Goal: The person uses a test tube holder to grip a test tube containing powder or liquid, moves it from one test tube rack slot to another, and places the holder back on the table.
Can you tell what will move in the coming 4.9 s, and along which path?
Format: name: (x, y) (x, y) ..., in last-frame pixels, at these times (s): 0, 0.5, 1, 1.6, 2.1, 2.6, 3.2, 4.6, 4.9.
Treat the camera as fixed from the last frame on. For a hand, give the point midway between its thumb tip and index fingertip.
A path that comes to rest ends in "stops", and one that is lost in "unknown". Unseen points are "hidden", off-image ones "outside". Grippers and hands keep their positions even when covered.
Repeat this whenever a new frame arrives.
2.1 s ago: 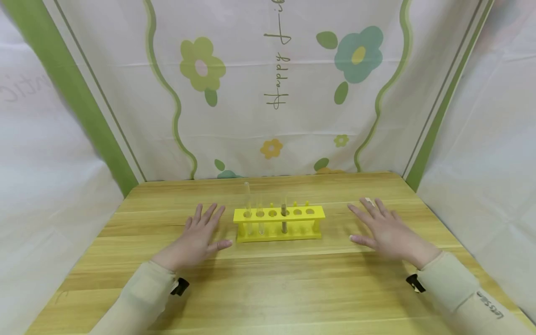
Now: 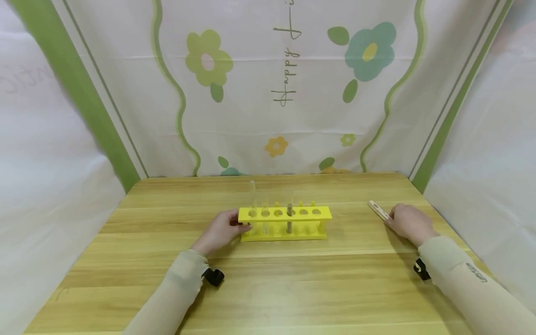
wooden test tube holder: (383, 214) (379, 183) (351, 182) (320, 189) (309, 188) (307, 186) (306, 188) (303, 206) (304, 207)
right hand: (392, 223) (384, 191) (361, 188) (330, 192) (319, 190) (316, 188) (315, 190) (311, 208) (311, 211)

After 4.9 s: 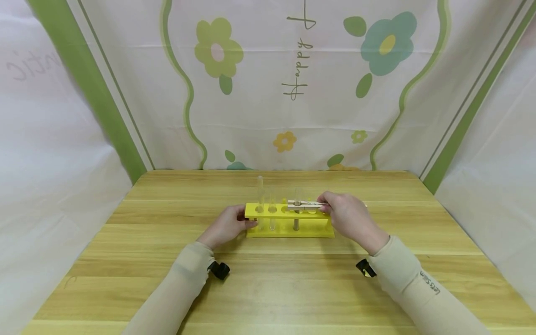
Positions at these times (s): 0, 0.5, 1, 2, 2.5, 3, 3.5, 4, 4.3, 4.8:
wooden test tube holder: (312, 206) (313, 206) (313, 202) (320, 181) (313, 180) (309, 183) (306, 187) (303, 193) (301, 198) (300, 201)
test tube with dark powder: (296, 209) (297, 210) (297, 207) (301, 190) (295, 188) (291, 190) (288, 193) (287, 200) (286, 204) (285, 207)
right hand: (320, 209) (320, 210) (320, 207) (330, 184) (323, 184) (317, 187) (313, 190) (310, 198) (309, 201) (308, 204)

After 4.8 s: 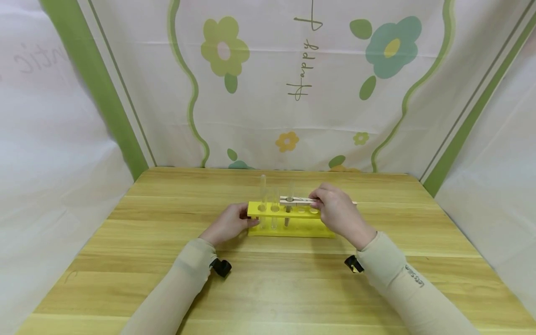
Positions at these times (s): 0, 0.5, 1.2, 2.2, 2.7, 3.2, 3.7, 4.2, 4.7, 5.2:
wooden test tube holder: (303, 201) (302, 201) (305, 193) (325, 168) (353, 163) (372, 172) (386, 197) (388, 209) stops
right hand: (311, 204) (310, 204) (313, 197) (335, 173) (361, 171) (379, 185) (392, 210) (396, 222) (393, 220) (392, 219)

